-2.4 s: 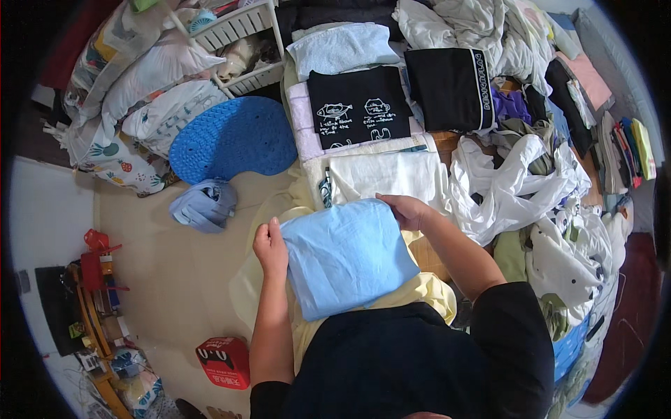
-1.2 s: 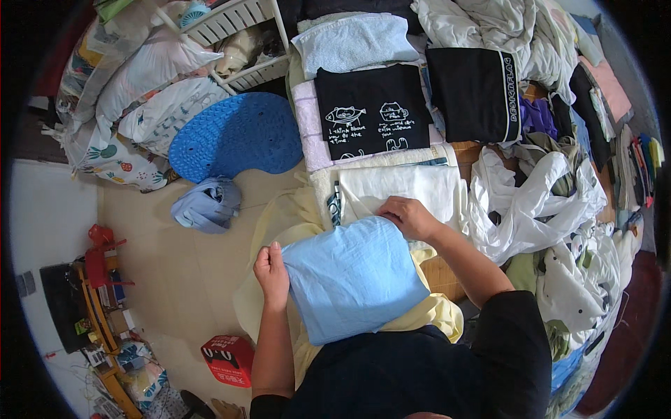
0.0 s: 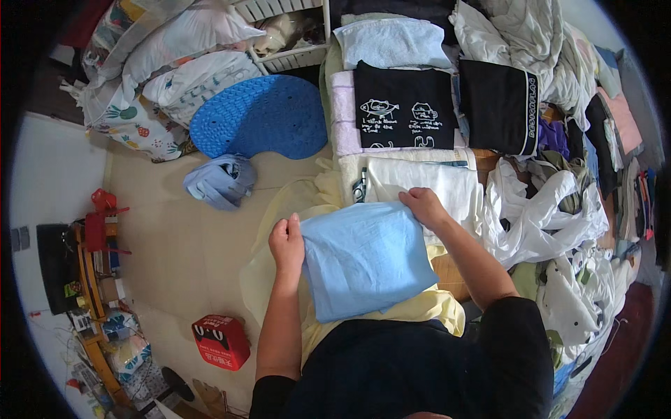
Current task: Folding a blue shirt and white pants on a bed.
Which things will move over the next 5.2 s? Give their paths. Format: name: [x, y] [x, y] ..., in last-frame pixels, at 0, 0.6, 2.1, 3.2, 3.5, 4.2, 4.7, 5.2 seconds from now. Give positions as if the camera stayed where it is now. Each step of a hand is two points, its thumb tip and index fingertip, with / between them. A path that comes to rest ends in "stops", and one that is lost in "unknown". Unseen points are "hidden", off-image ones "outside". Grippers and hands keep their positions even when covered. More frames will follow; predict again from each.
light blue shirt: [366, 261] [361, 259] [352, 239] [383, 248] [383, 250] [382, 250] [381, 248] [378, 243]
left hand: [294, 215]/[292, 233] [355, 259]/[335, 228] [309, 260]/[321, 239] [352, 214]/[354, 204] [346, 229]/[354, 224] [397, 235]/[399, 222] [408, 259]/[410, 232] [420, 307]/[427, 277]
right hand: [399, 196]/[402, 206] [358, 256]/[361, 219] [395, 261]/[385, 239] [418, 214]/[416, 206] [428, 244]/[424, 236] [436, 210]/[436, 224] [426, 209]/[426, 210] [426, 199]/[427, 202]

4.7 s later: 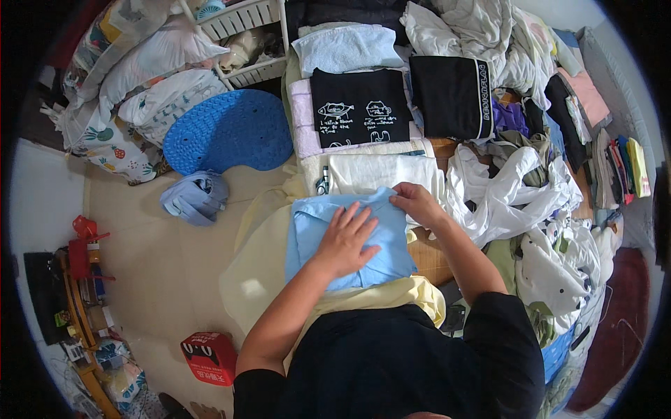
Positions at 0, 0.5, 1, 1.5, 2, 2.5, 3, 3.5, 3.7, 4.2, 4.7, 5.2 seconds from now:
light blue shirt: [349, 241] [346, 237] [345, 237] [346, 238] [346, 239] [348, 231] [346, 239] [345, 236] [352, 239] [348, 238] [368, 204] [368, 201]
left hand: [376, 248]/[374, 221] [395, 294]/[398, 263] [391, 288]/[395, 266] [341, 274]/[337, 261] [343, 277]/[339, 263] [315, 270]/[294, 257] [314, 282]/[299, 265] [332, 231]/[318, 205] [345, 222]/[318, 201] [312, 290]/[312, 257] [310, 174]/[315, 173] [333, 210]/[329, 192]
right hand: [389, 199]/[389, 201] [388, 191]/[391, 194] [382, 190]/[391, 188] [310, 194]/[328, 197] [307, 204]/[314, 206] [316, 187]/[317, 191] [311, 194]/[319, 194] [349, 215]/[347, 190] [344, 231]/[342, 205] [397, 276]/[381, 243] [431, 174]/[423, 165] [414, 181]/[404, 189]

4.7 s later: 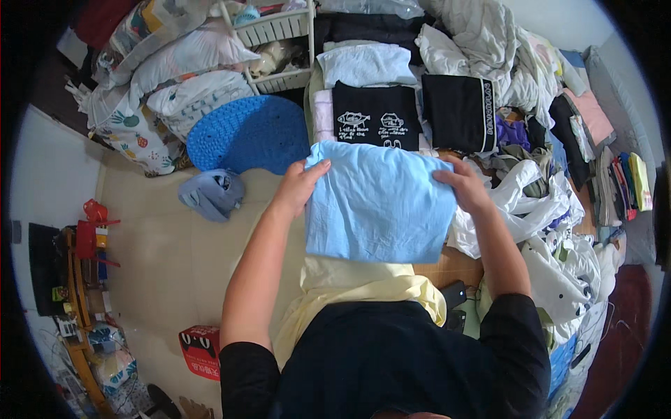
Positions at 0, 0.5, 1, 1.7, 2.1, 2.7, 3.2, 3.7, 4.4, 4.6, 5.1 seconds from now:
light blue shirt: [379, 202] [378, 204] [374, 205] [365, 209] [367, 207] [367, 207] [368, 205] [374, 197] [371, 189] [372, 189] [384, 194]
left hand: [328, 170]/[332, 170] [345, 208]/[343, 193] [347, 204]/[340, 169] [377, 242]/[381, 195] [374, 241]/[376, 188] [371, 241]/[371, 190] [335, 221]/[319, 203] [336, 219]/[312, 201] [338, 229]/[325, 206] [339, 231]/[323, 204] [327, 222]/[310, 203]
right hand: [436, 177]/[429, 170] [422, 188]/[412, 196] [412, 204]/[417, 189] [409, 172]/[413, 172] [415, 193]/[422, 178] [385, 189]/[402, 170] [414, 213]/[430, 201] [420, 195]/[408, 196] [398, 196]/[396, 190] [392, 201]/[391, 193] [413, 207]/[407, 196]

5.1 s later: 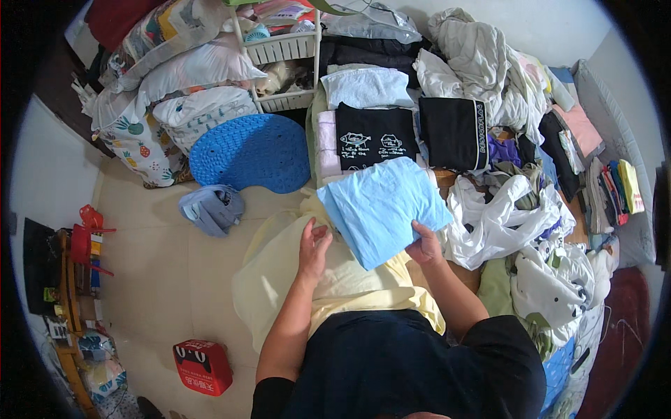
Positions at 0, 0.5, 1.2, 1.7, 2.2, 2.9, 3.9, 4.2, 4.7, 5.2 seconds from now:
light blue shirt: [384, 209] [387, 220] [457, 127] stops
white garment: [501, 219] [501, 219] [501, 219] [501, 219] [501, 219] [496, 222] [341, 241] [351, 252] [413, 206] [416, 149]
left hand: [330, 236]/[313, 218] [374, 236]/[359, 210] [359, 235]/[348, 216] [360, 237]/[348, 216] [360, 239]/[349, 220] [359, 236]/[350, 216] [314, 287]/[322, 276] [324, 298]/[330, 281] [226, 242]/[240, 229] [173, 196]/[177, 181]
right hand: [411, 222]/[405, 212] [402, 233]/[399, 226] [462, 149]/[461, 149] [463, 144]/[488, 144] [435, 139]/[452, 116] [442, 266]/[458, 245] [365, 288]/[363, 274] [322, 234]/[330, 222] [501, 165]/[501, 161] [570, 164]/[570, 156]

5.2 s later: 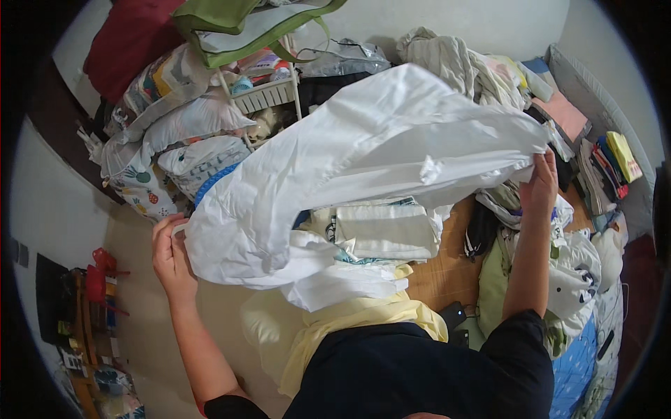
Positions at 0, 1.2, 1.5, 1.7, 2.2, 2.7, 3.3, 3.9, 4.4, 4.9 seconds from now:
white garment: [351, 173] [344, 269] [328, 279] [315, 268] [358, 294] [432, 293] [470, 178] [507, 151] [363, 149] [371, 180]
left hand: [181, 232]/[183, 220] [266, 290]/[278, 285] [224, 265]/[236, 262] [214, 252]/[223, 245] [358, 360]/[375, 324] [402, 230]/[396, 213] [368, 122]/[374, 100] [453, 86]/[435, 62] [195, 78]/[201, 66] [258, 270]/[272, 206]
right hand: [536, 151]/[536, 142] [405, 254]/[407, 248] [388, 296]/[386, 281] [387, 288]/[387, 282] [381, 246]/[371, 245] [525, 319]/[519, 313] [571, 24]/[559, 15] unknown

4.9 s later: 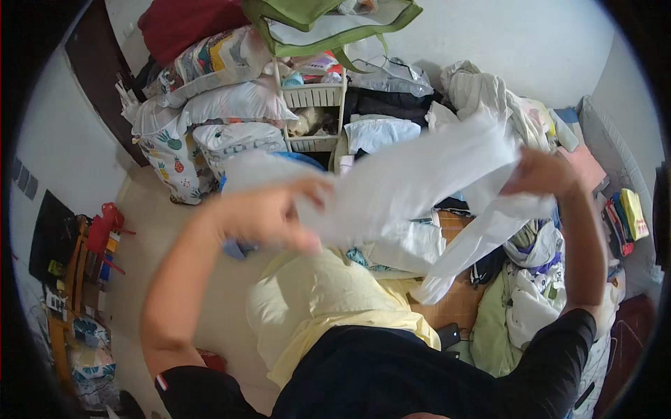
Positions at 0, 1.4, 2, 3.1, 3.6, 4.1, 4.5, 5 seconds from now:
white garment: [409, 189] [392, 268] [389, 267] [392, 257] [384, 267] [398, 173] [408, 156] [437, 186]
left hand: [298, 245]/[319, 192] [328, 294]/[326, 286] [331, 295]/[329, 289] [341, 284]/[345, 275] [287, 276]/[295, 271] [268, 114]/[276, 104] [332, 60]/[327, 47] [310, 247]/[298, 246]
right hand: [512, 191]/[519, 183] [452, 331]/[466, 325] [451, 332]/[452, 333] [475, 307]/[473, 299] [459, 312]/[453, 305] [554, 184]/[547, 170] [540, 95]/[538, 93] [540, 262]/[538, 255]

